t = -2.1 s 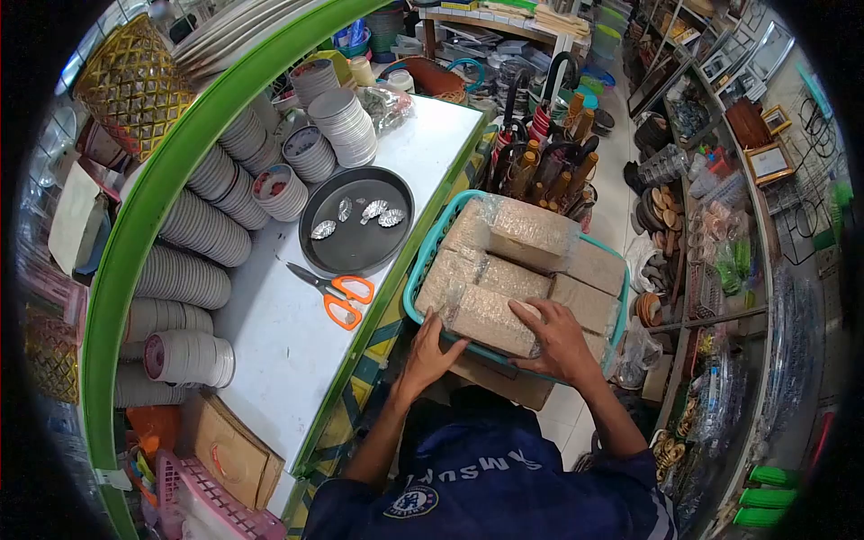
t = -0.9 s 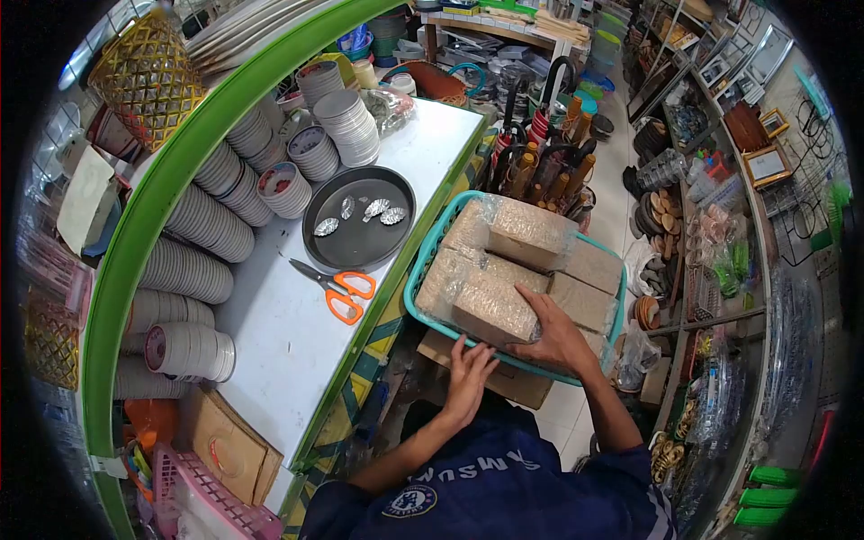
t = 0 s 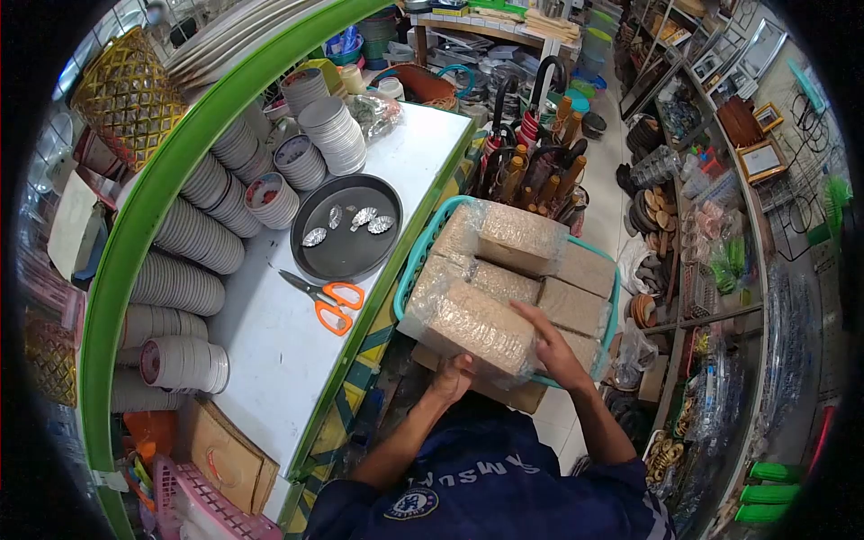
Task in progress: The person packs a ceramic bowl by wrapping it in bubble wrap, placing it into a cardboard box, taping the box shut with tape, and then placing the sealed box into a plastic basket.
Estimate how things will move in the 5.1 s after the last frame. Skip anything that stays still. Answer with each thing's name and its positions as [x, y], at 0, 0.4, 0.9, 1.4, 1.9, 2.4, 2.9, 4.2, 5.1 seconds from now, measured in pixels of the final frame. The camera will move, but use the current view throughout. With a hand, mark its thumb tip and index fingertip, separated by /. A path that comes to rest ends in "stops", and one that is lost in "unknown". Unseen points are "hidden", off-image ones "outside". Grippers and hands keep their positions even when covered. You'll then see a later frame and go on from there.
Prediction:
bubble-wrapped box: [478, 328] [503, 309] [577, 231] [586, 213] [565, 197] [532, 224] [520, 230] [522, 221] [510, 235]
bubble-wrapped box: [520, 238] [520, 238] [518, 239] [517, 239] [514, 243] [513, 270] stops
left hand: [467, 356]/[473, 326] [501, 344]/[496, 318] [511, 271]/[507, 212] [494, 260]/[506, 210] [486, 260]/[502, 209] [475, 286]/[500, 234] [473, 290]/[492, 233] [461, 289]/[455, 256] [272, 460]/[267, 459]
right hand: [521, 353]/[517, 298] [556, 310]/[534, 308] [627, 245]/[606, 241] [632, 224]/[613, 225] [606, 202]/[591, 207] [569, 212]/[566, 221] [546, 223]/[544, 229] [543, 212]/[545, 205] [287, 423]/[288, 424]

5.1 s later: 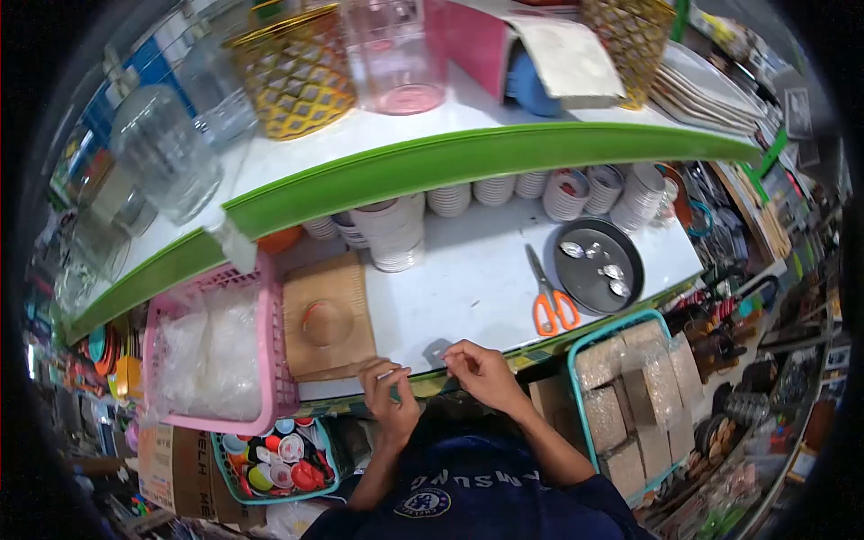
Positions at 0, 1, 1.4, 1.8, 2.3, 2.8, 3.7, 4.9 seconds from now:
small cardboard box: [328, 317] [360, 321] [409, 324] [453, 325] [462, 317] [470, 302] [458, 301] [460, 307]
roll of clear tape: [327, 323] [309, 326] stops
left hand: [402, 372]/[403, 368] [323, 355]/[321, 347] [325, 355]/[320, 343] [359, 360]/[340, 329] [422, 332]/[404, 324] [431, 331]/[408, 305] [420, 335]/[426, 309] [423, 317]/[414, 289]
right hand: [451, 358]/[445, 357] [410, 322]/[409, 312] [472, 313]/[464, 308] [526, 302]/[517, 301] [486, 322]/[525, 270] [474, 336]/[535, 278] [488, 335]/[500, 292] [497, 330]/[498, 294]

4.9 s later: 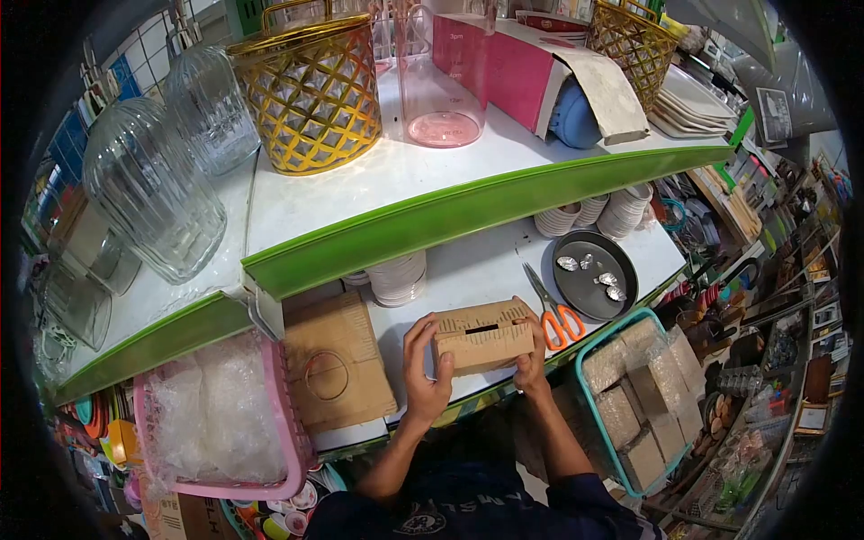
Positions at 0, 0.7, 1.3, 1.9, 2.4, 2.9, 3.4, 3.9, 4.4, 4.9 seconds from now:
roll of clear tape: [325, 374] [325, 374] [325, 374] [325, 385] [414, 406] [417, 409] [415, 401] [411, 399] [409, 407] [418, 415]
left hand: [446, 351]/[434, 324] [451, 353]/[439, 330] [459, 379]/[444, 351] [350, 407]/[343, 394] [426, 436]/[415, 421] [442, 441]/[431, 424] [445, 430]/[437, 424] [441, 426]/[433, 418] [438, 430]/[430, 421] [443, 443]/[439, 428]
right hand: [519, 353]/[512, 318] [518, 355]/[523, 311] [519, 348]/[514, 317] [517, 347]/[518, 311] [535, 382]/[550, 352] [437, 438]/[425, 414] [437, 433]/[427, 416] [433, 429]/[427, 410] [448, 423]/[441, 409] [449, 431]/[437, 419]

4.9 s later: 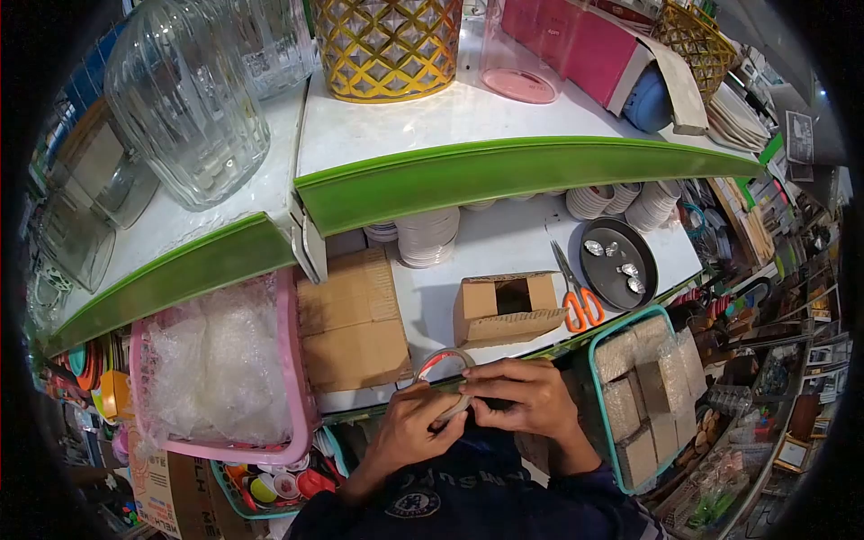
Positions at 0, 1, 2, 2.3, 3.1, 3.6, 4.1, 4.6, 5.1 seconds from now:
roll of clear tape: [444, 382] [431, 367] [433, 369] [432, 372] [437, 376] [442, 370] [449, 368] [450, 375] [452, 388]
left hand: [464, 415]/[463, 398] [456, 398]/[450, 385] [457, 400]/[456, 386] [460, 401]/[455, 386] [461, 399]/[459, 386] [467, 395]/[463, 380] [468, 394]/[462, 381] [466, 402]/[460, 388] [457, 401]/[446, 362]
right hand: [475, 402]/[466, 388] [463, 392]/[461, 371] [475, 382]/[481, 376] [474, 384]/[477, 373] [474, 382]/[485, 379] [478, 387]/[481, 376] [479, 379]/[479, 365] [488, 375]/[491, 367] [473, 391]/[473, 382]

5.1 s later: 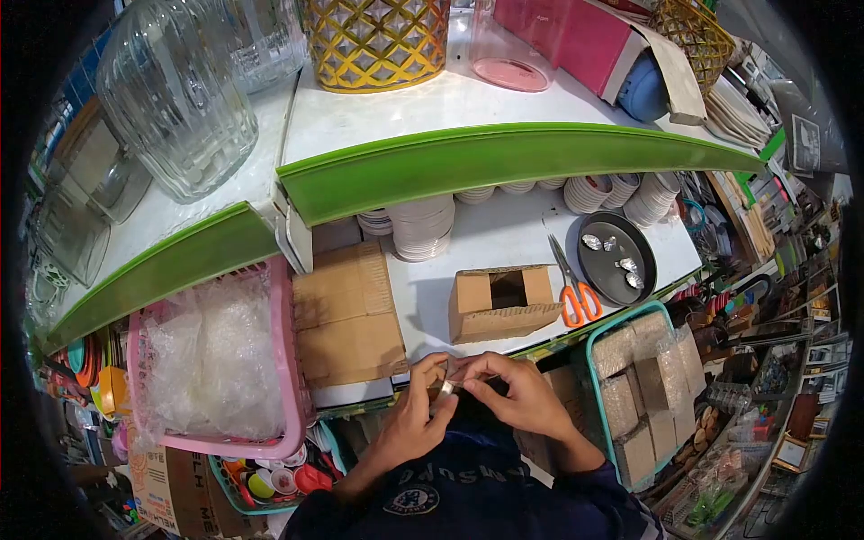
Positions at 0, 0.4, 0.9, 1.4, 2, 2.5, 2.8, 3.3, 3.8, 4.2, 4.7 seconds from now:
roll of clear tape: [444, 382] [447, 386] [457, 387] [460, 387] [442, 372] [427, 365] [425, 362] [413, 367] [417, 365] [430, 365] [333, 330]
orange-handled scissors: [571, 285] [571, 285] [571, 285] [573, 283] [573, 289] [627, 339] [515, 385] [493, 385] [487, 385] [490, 394] [590, 321]
left hand: [451, 396]/[440, 357] [458, 394]/[444, 357] [471, 394]/[458, 357] [456, 391]/[458, 392] [430, 376]/[434, 378] [404, 356]/[410, 359] [405, 353]/[409, 355] [402, 363]/[403, 359] [422, 371]/[422, 369] [423, 378]/[424, 379] [418, 377]/[380, 317]
right hand: [467, 386]/[467, 376] [467, 393]/[465, 384] [477, 410]/[472, 395] [587, 304]/[591, 299] [578, 310]/[588, 285] [591, 380]/[608, 331] [527, 411]/[532, 369] [516, 411]/[512, 370] [511, 413]/[502, 370] [518, 418]/[505, 377] [591, 346]/[602, 310]

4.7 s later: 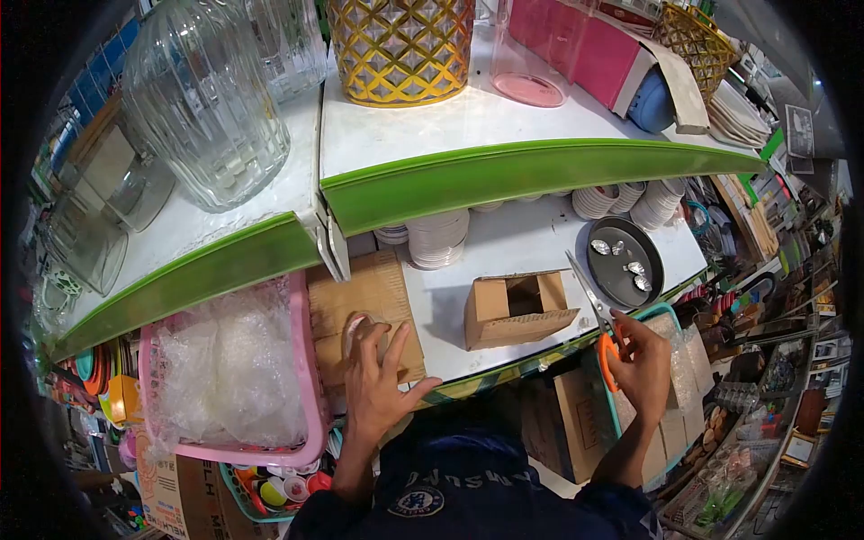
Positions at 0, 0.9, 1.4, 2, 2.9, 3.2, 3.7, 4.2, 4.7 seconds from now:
small cardboard box: [520, 309] [520, 309] [520, 309] [520, 309] [509, 328] stops
orange-handled scissors: [602, 323] [562, 285] [568, 291] stops
left hand: [438, 381]/[402, 324] [451, 431]/[428, 344] [487, 428]/[462, 346] [495, 397]/[465, 317] [477, 354]/[468, 322] [474, 349]/[465, 326] [471, 349]/[463, 330] [478, 361]/[468, 342] [483, 369]/[471, 342]
right hand: [604, 347]/[614, 312] [568, 310]/[576, 295] [508, 386]/[505, 378] [509, 377]/[510, 371] [547, 334]/[580, 300] [544, 333]/[576, 299] [543, 333]/[573, 299] [548, 331]/[566, 306] [487, 327]/[487, 320]

